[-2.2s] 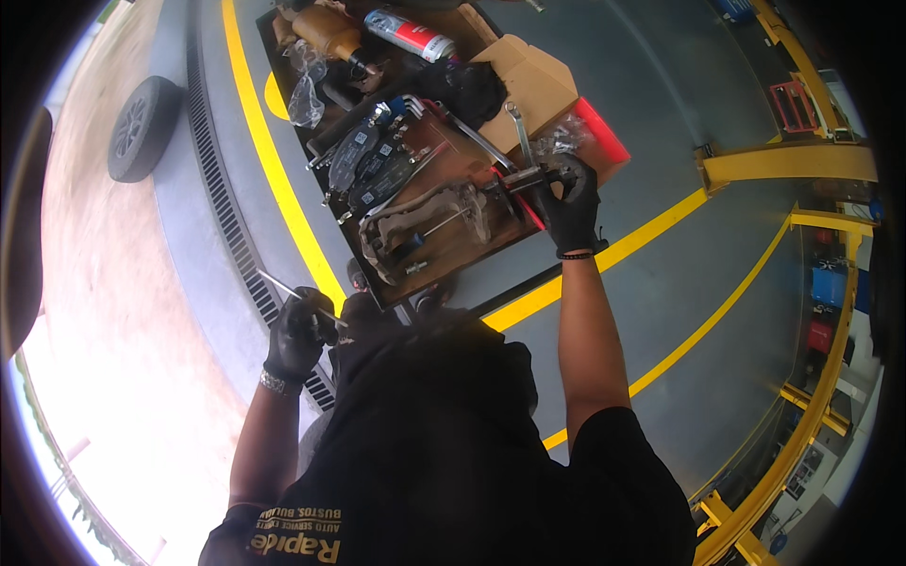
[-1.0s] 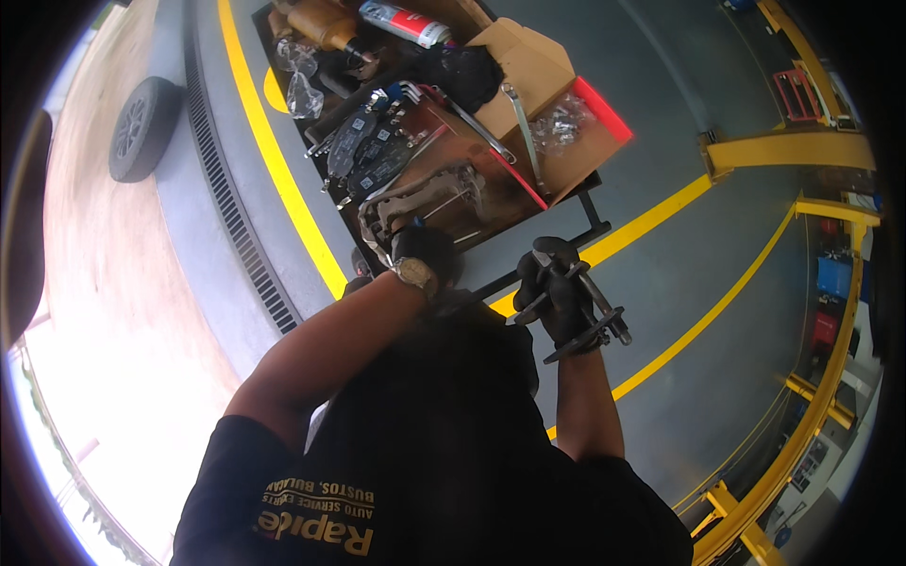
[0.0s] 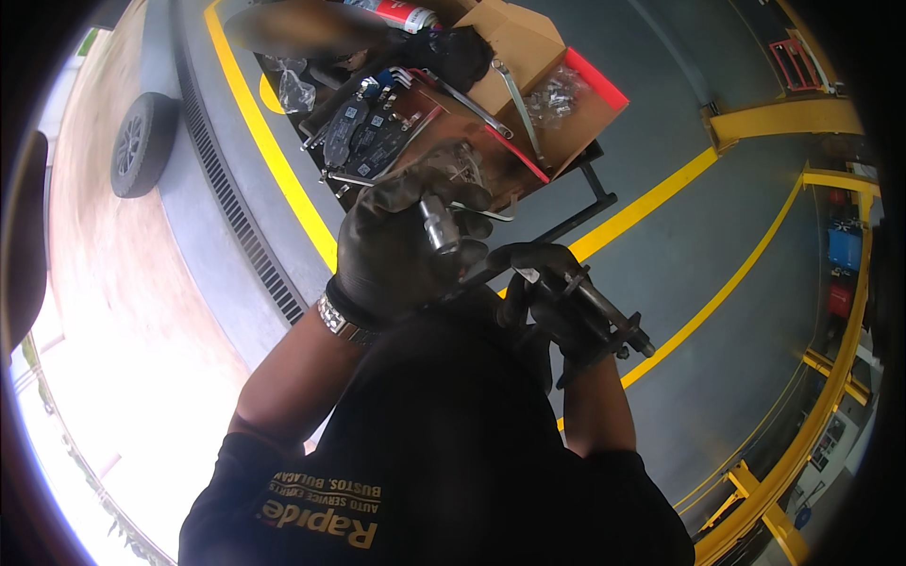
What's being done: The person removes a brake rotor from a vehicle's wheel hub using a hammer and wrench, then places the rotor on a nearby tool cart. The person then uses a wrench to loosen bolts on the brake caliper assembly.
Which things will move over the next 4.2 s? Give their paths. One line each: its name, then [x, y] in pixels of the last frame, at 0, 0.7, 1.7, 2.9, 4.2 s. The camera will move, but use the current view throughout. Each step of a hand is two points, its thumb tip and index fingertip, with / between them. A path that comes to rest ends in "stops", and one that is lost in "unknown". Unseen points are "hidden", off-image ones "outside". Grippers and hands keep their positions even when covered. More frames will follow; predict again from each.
brake piston spreader tool: [595, 308] [492, 349] [457, 270] [310, 374] [209, 202]
long silver hex key: [413, 195] [350, 204] [318, 197] [252, 348] hidden
small chrome socket: [439, 226] [385, 228] [357, 210] hidden hidden
left hand: [404, 178]/[442, 187] [373, 251]/[383, 126] [343, 186]/[352, 161] [270, 354]/[271, 345] [226, 386]/[228, 386]
right hand: [529, 296]/[506, 257] [430, 356]/[426, 255] [472, 232]/[452, 219] [303, 365]/[294, 370] [202, 209]/[210, 200]

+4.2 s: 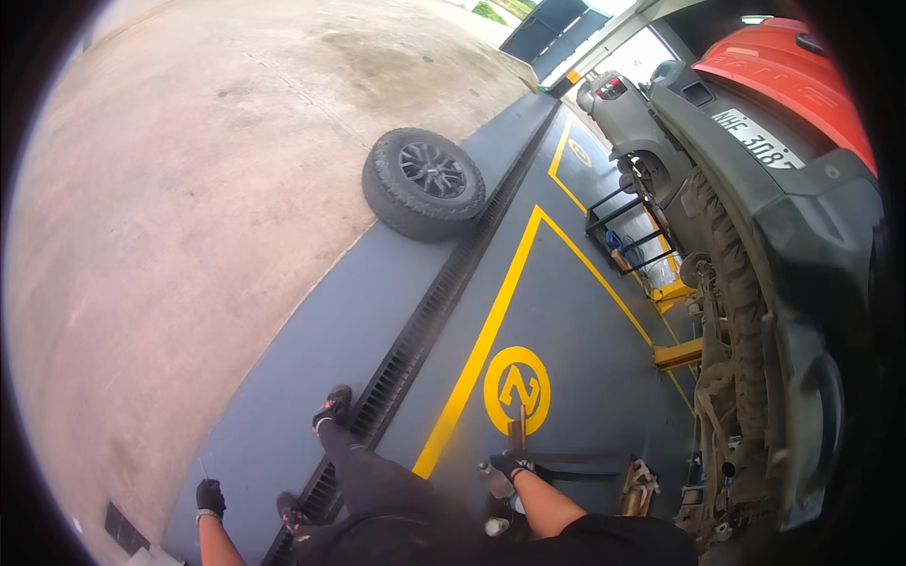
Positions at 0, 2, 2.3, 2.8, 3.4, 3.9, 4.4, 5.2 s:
brake piston spreader tool: [495, 477] [621, 248] [660, 245] [675, 259] [647, 212] [641, 205] [647, 207] hidden
long silver hex key: hidden hidden [653, 224] [669, 258] [645, 206] [639, 196] [659, 215] [701, 262]
left hand: [223, 490]/[220, 487] [567, 189]/[566, 191] [653, 226]/[652, 232] [669, 257]/[669, 261] [646, 213]/[645, 214] [639, 199]/[638, 201] [646, 209]/[644, 209] [705, 256]/[702, 256]
right hand: [483, 466]/[484, 463] [620, 251]/[617, 256] [659, 250]/[659, 251] [676, 265]/[678, 270] [656, 321]/[654, 325] [646, 298]/[644, 301] [642, 285]/[641, 290] [690, 255]/[693, 259]

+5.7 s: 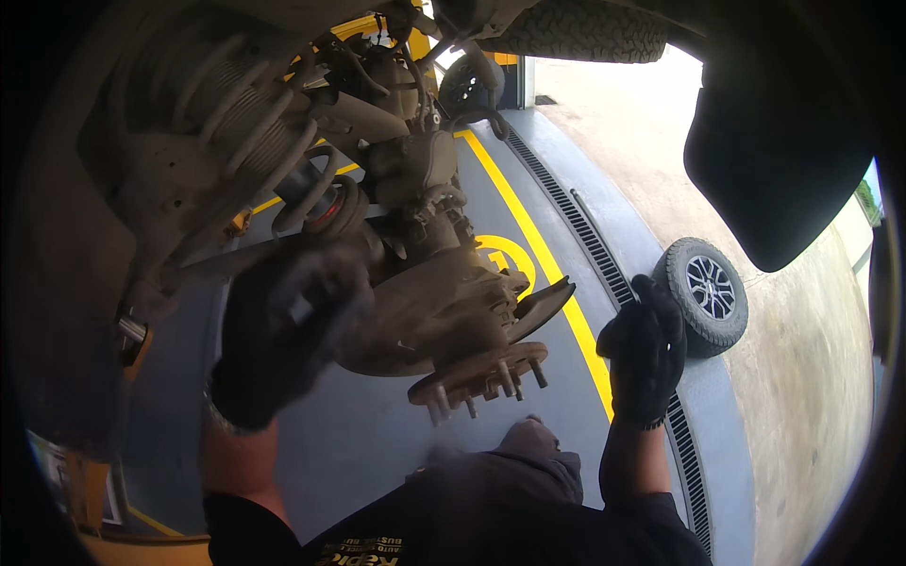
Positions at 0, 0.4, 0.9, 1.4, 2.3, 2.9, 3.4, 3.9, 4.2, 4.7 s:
long silver hex key: [606, 243] [574, 224] [497, 200] [488, 185] [495, 192] [503, 191] [564, 186] [478, 231] [484, 218] [506, 197]
dusty brake caliper assembly: [418, 173] [418, 173] [418, 173] [418, 173] [418, 173] [418, 173] [409, 182] [412, 184] [407, 185] [402, 189]
left hand: [370, 294]/[364, 254] [427, 168]/[396, 132] [421, 183]/[421, 149] [373, 177]/[382, 157] [426, 153]/[414, 148] [432, 156]/[414, 145] [407, 191]/[412, 174] [412, 184]/[422, 157] [395, 160]/[389, 140] [378, 168]/[384, 139]
right hand: [648, 314]/[628, 292] [618, 258]/[598, 247] [545, 210]/[524, 216] [523, 194]/[510, 192] [495, 194]/[486, 175] [497, 188]/[487, 178] [538, 183]/[529, 184] [437, 196]/[427, 176] [435, 179]/[417, 153] [493, 210]/[483, 199]

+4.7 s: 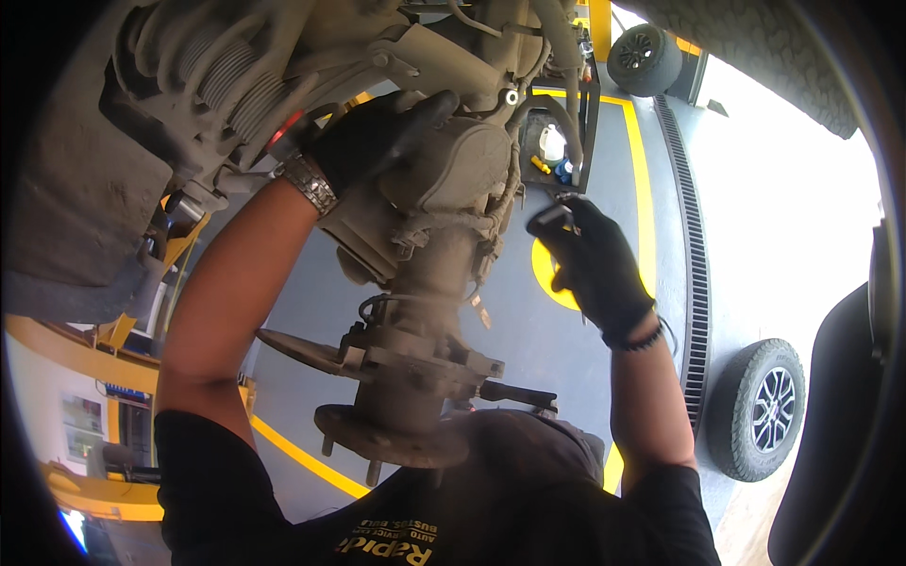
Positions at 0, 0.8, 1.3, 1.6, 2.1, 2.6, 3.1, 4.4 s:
long silver hex key: [572, 233] hidden hidden hidden hidden hidden hidden outside
dusty brake caliper assembly: [456, 167] [438, 171] [460, 159] [459, 160] [454, 160] [461, 155] [464, 150] [450, 152]
left hand: [427, 136]/[448, 99] [411, 100]/[437, 74] [475, 190]/[464, 98] [479, 198]/[475, 106] [476, 192]/[470, 111] [479, 188]/[473, 113] [482, 186]/[466, 114] [488, 196]/[477, 118]
right hand: [544, 244]/[542, 223] [441, 151]/[410, 120] [491, 109]/[500, 94] [489, 111]/[500, 93] [496, 78]/[500, 69] [465, 99]/[457, 83] [485, 81]/[453, 62] [470, 116]/[473, 108]

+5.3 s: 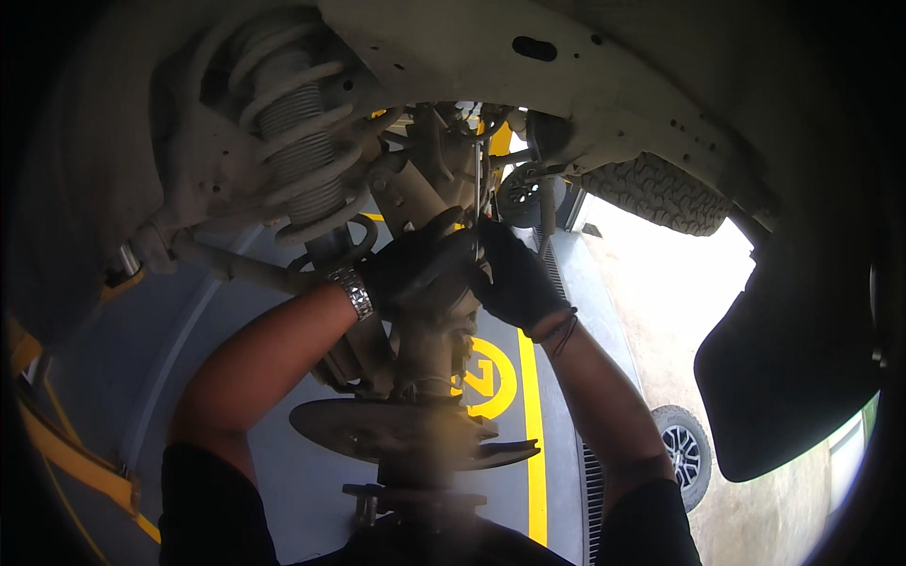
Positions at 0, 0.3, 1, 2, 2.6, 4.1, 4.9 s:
long silver hex key: [477, 198] [485, 197] hidden [425, 263] [495, 289] [510, 285] [466, 253]
dusty brake caliper assembly: [442, 290] [440, 273] [449, 298] [444, 304] [450, 295] [440, 281] [414, 277]
left hand: [461, 264]/[476, 226] [486, 140]/[502, 144] [479, 212]/[491, 200] [452, 336]/[458, 261] [438, 327]/[440, 257] [456, 261]/[446, 234] [410, 273]/[438, 248]
right hand: [463, 273]/[466, 231] [452, 264]/[450, 246] [462, 268]/[461, 253] [472, 273]/[469, 251] [515, 327]/[512, 314] [494, 308]/[496, 300] [435, 296]/[446, 282]

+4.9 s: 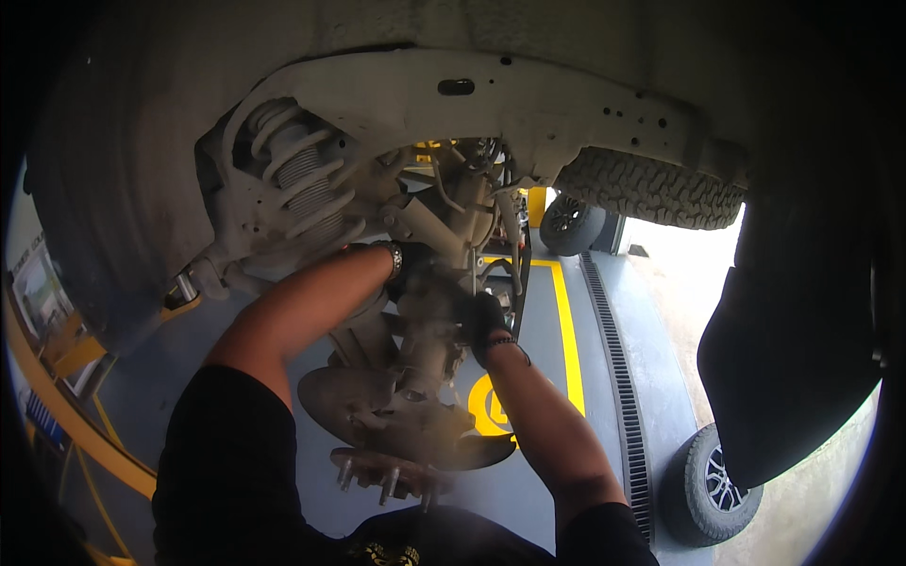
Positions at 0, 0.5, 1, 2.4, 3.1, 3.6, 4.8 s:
long silver hex key: [473, 272] [493, 271] [502, 261] hidden hidden hidden hidden
dusty brake caliper assembly: [432, 297] [441, 283] [442, 272] [414, 324] [398, 337] [405, 333] [401, 330]
left hand: [426, 293]/[454, 271] [446, 249]/[466, 240] [466, 250]/[439, 205] [381, 319]/[362, 270] [374, 312]/[382, 289] [366, 328]/[368, 298] [401, 285]/[410, 269]
right hand: [445, 311]/[460, 300] [469, 295]/[464, 280] [449, 303]/[446, 276] [459, 329]/[445, 292] [450, 313]/[439, 292] [443, 318]/[431, 286] [408, 220]/[392, 200]

